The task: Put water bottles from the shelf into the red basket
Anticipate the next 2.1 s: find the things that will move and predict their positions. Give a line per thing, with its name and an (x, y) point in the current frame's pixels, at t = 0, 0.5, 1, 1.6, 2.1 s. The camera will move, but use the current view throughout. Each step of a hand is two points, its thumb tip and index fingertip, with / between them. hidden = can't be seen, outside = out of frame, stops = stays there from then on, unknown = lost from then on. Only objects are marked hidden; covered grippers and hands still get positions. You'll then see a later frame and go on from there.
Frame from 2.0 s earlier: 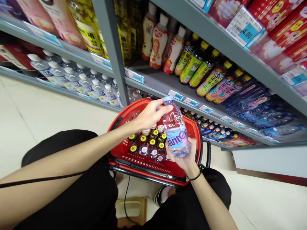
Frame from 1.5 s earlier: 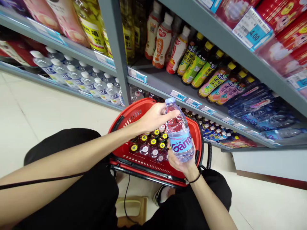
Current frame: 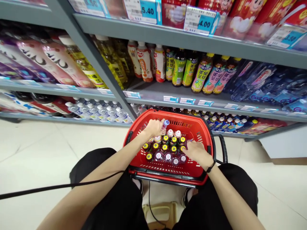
left hand: (165, 129)/(163, 120) (166, 134)/(165, 129) stops

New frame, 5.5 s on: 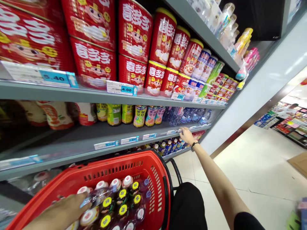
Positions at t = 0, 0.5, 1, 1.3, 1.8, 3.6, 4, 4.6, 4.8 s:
blue-capped Ganten water bottle: (205, 118) (204, 120) (204, 119) (204, 120) (198, 125) (125, 202) stops
right hand: (181, 132)/(181, 127) (204, 117)/(210, 114) (206, 114)/(208, 111) (206, 116)/(206, 115) (201, 118)/(201, 115) (128, 207)/(102, 228) unknown

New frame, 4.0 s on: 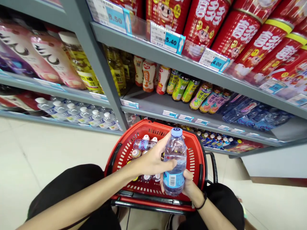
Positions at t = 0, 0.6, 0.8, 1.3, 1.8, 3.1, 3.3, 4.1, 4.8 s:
left hand: (179, 164)/(180, 132) (178, 164)/(177, 130) (179, 164)/(178, 129) (177, 161)/(176, 129) (177, 160)/(177, 129) (177, 158)/(176, 129) (177, 158)/(177, 129) (177, 157)/(177, 130) (176, 143)/(176, 136)

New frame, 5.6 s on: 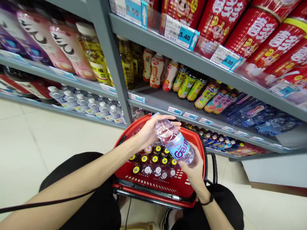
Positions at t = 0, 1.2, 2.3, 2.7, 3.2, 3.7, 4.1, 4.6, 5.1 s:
blue-capped Ganten water bottle: (175, 140) (176, 140) (187, 138) (188, 139) (177, 139) (173, 140) (168, 146) (172, 141) (175, 141)
left hand: (167, 116)/(175, 118) (164, 113)/(179, 115) (173, 123)/(184, 116) (172, 124)/(183, 116) (154, 105)/(182, 111) (151, 105)/(181, 111) (150, 106)/(178, 111) (154, 110)/(173, 110) (172, 125)/(171, 111)
right hand: (178, 161)/(187, 144) (186, 158)/(180, 151) (200, 150)/(177, 158) (199, 149)/(179, 161) (190, 159)/(178, 157) (183, 164)/(179, 155) (170, 166)/(187, 146) (174, 161)/(178, 153) (192, 150)/(170, 168)

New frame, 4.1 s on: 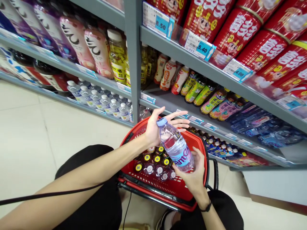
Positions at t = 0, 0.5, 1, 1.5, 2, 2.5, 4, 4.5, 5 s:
blue-capped Ganten water bottle: (176, 146) (180, 141) (183, 142) (182, 142) (168, 149) (163, 154) (160, 162) (160, 163) (161, 152)
left hand: (164, 107)/(188, 113) (168, 110)/(184, 112) (182, 126)/(181, 113) (183, 134)/(179, 121) (160, 145)/(164, 140) (151, 154)/(157, 146) (156, 159)/(154, 154) (150, 152)/(148, 144) (164, 156)/(160, 151)
right hand: (175, 166)/(193, 148) (179, 161)/(182, 154) (197, 152)/(175, 167) (188, 150)/(182, 149) (167, 161)/(174, 152) (165, 163)/(170, 151) unknown

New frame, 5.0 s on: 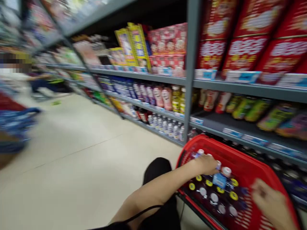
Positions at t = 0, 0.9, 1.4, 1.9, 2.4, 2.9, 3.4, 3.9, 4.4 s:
left hand: (220, 175)/(214, 168) (230, 195)/(248, 184) (229, 185)/(245, 180) (230, 182)/(247, 182) (234, 184)/(255, 184) (235, 187)/(252, 185) (235, 192)/(238, 190) (236, 193)/(234, 184) (234, 188)/(231, 181)

